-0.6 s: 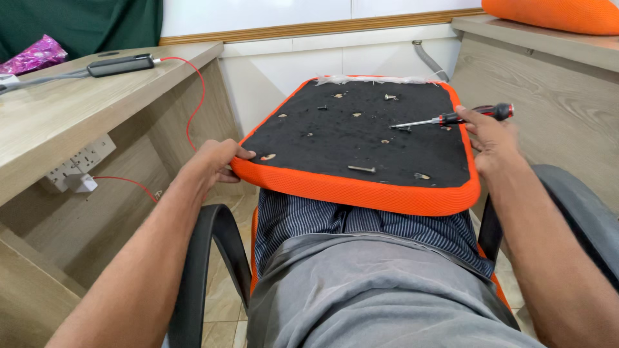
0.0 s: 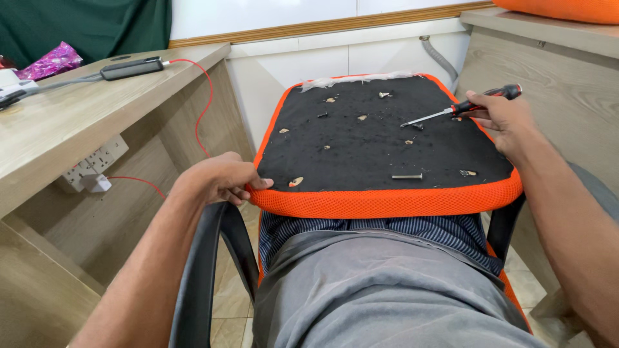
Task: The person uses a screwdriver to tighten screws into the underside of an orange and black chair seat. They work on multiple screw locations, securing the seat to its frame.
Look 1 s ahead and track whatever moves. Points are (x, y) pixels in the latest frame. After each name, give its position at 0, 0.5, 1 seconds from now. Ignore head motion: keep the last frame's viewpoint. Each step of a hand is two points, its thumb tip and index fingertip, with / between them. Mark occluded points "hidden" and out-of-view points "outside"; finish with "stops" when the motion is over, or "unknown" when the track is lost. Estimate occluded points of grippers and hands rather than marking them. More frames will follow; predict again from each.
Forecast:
orange and black chair seat: (379, 143) (369, 145) (359, 160)
screwdriver with red and black handle: (468, 104) (467, 107) (455, 119)
left hand: (269, 185)/(253, 190) (276, 159)/(256, 174) (271, 183)/(247, 178)
right hand: (470, 96)/(478, 99) (470, 94)/(476, 100) (459, 104)/(459, 108)

